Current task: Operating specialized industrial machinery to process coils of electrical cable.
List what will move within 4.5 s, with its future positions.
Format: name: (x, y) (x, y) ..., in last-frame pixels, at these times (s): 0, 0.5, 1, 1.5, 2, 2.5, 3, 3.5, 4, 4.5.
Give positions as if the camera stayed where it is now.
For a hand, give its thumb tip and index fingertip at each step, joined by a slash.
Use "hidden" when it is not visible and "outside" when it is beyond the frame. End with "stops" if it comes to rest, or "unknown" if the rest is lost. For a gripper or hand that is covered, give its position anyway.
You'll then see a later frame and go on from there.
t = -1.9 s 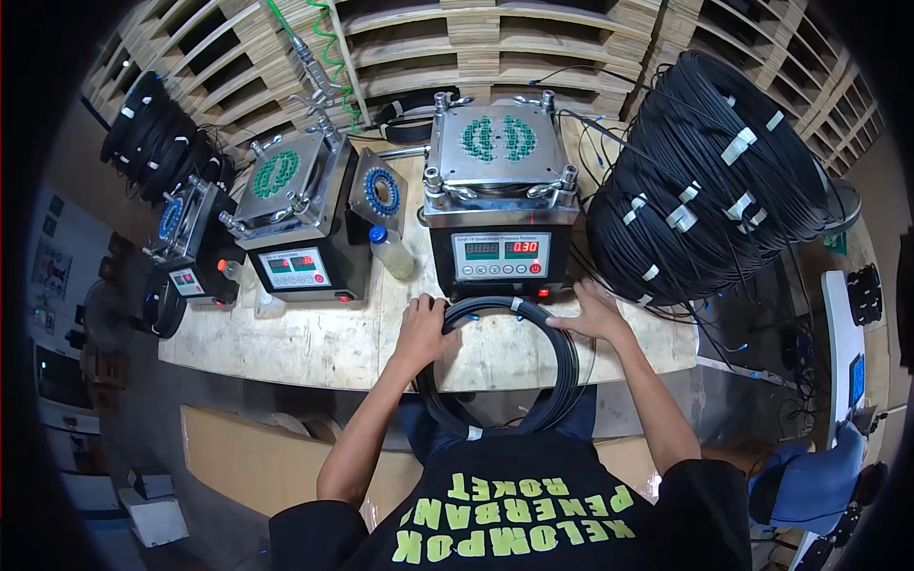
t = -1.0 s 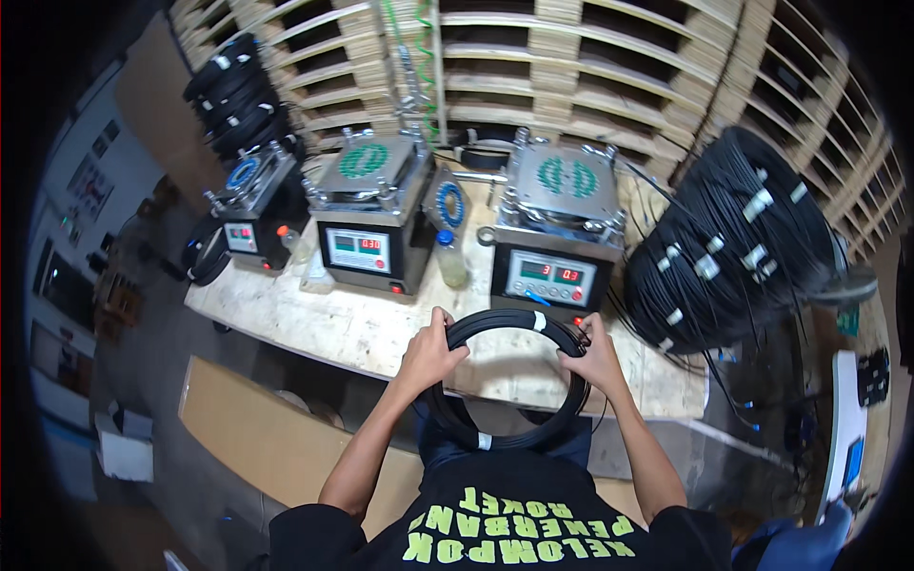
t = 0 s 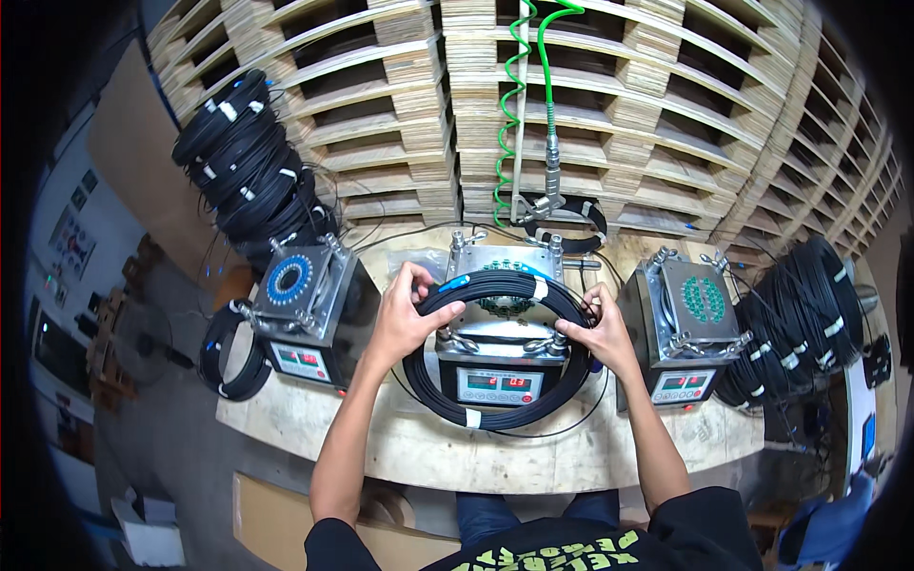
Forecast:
left hand: (460, 309)/(427, 287) (457, 296)/(450, 286) (400, 241)/(407, 234) (468, 236)/(469, 231) (484, 238)/(487, 236) (472, 240)/(474, 238) (467, 245)/(472, 241) (464, 250)/(467, 240) (473, 243)/(473, 235) (482, 251)/(483, 241)
right hand: (557, 322)/(586, 305) (581, 322)/(588, 324) (614, 270)/(611, 252) (547, 262)/(544, 262) (561, 273)/(553, 270) (542, 250)/(538, 234) (529, 263)/(536, 255) (521, 261)/(527, 260) (528, 269)/(528, 257) (530, 312)/(544, 287)

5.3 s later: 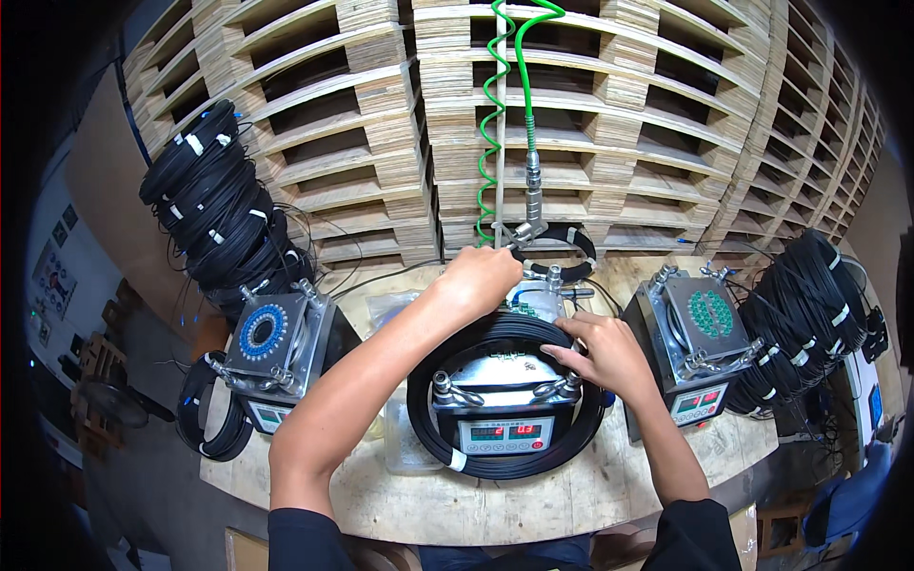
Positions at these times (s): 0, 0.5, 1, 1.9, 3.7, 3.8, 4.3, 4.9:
left hand: (490, 285)/(494, 285) (488, 296)/(486, 287) (503, 262)/(499, 282) (488, 270)/(501, 276) (448, 240)/(471, 243) (445, 243)/(466, 242) (426, 257)/(433, 260) (437, 251)/(441, 261)
right hand: (549, 352)/(562, 326) (548, 351)/(562, 325) (576, 265)/(579, 263) (559, 255)/(554, 254) stops

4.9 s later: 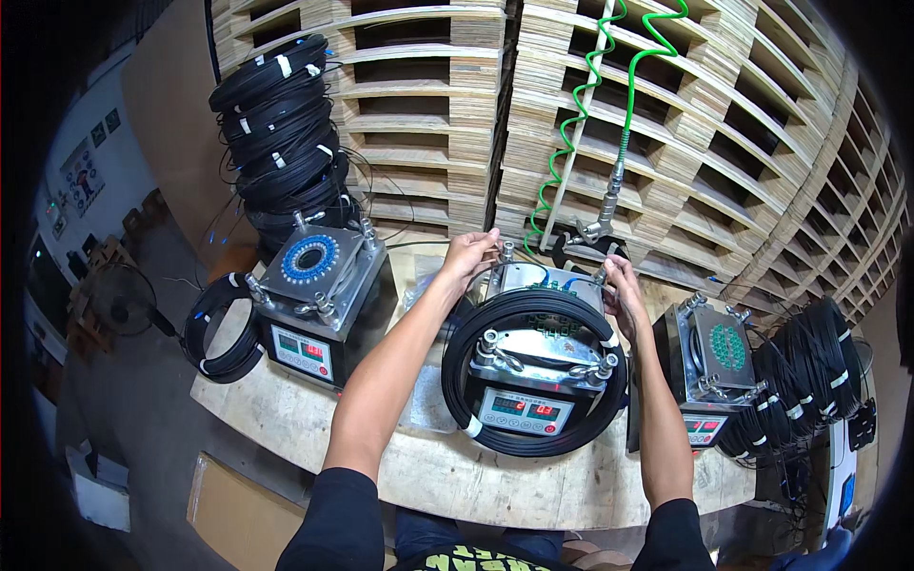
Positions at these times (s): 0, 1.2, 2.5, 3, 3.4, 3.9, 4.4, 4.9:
left hand: (497, 229)/(497, 239) (523, 377)/(510, 355) (475, 348)/(472, 335) (457, 344)/(455, 342) stops
right hand: (609, 261)/(608, 259) (647, 277)/(650, 269) (598, 382)/(609, 357) (598, 383)/(606, 384) (621, 374)/(628, 371) (610, 382)/(621, 376) (589, 404)/(604, 404) (544, 423)/(558, 415)

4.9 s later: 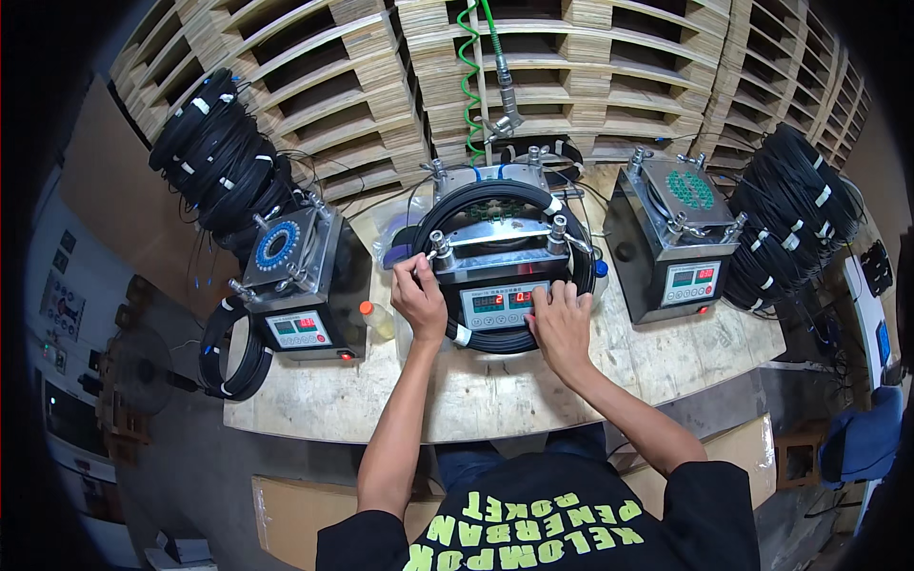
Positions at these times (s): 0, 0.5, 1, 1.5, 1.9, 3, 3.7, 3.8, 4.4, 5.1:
left hand: (422, 259)/(420, 261) (423, 259)/(421, 259) (387, 263)/(397, 257) (399, 260)/(426, 267) (388, 263)/(393, 259) (386, 178)/(395, 183) (425, 162)/(427, 164) (421, 159)/(422, 161) (399, 162)/(399, 167) (424, 168)/(428, 181)
right hand: (533, 314)/(541, 301) (534, 313)/(541, 303) (610, 252)/(608, 242) (601, 222)/(584, 228) (604, 221)/(599, 218) (570, 154)/(567, 159) (547, 148)/(543, 162) (548, 147)/(544, 160) (578, 138)/(573, 150) (557, 149)/(543, 164)

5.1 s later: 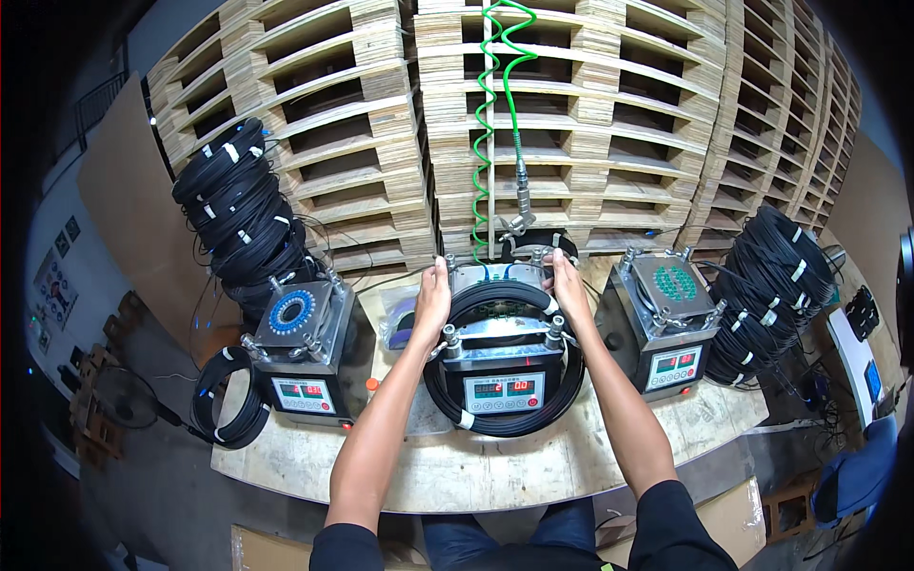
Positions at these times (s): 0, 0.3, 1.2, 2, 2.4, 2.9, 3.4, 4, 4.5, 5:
left hand: (438, 260)/(438, 271) (451, 267)/(455, 266) (440, 274)/(447, 273) (439, 269)/(439, 262) (439, 270)/(436, 266) (449, 277)/(443, 268) (448, 256)/(443, 265) stops

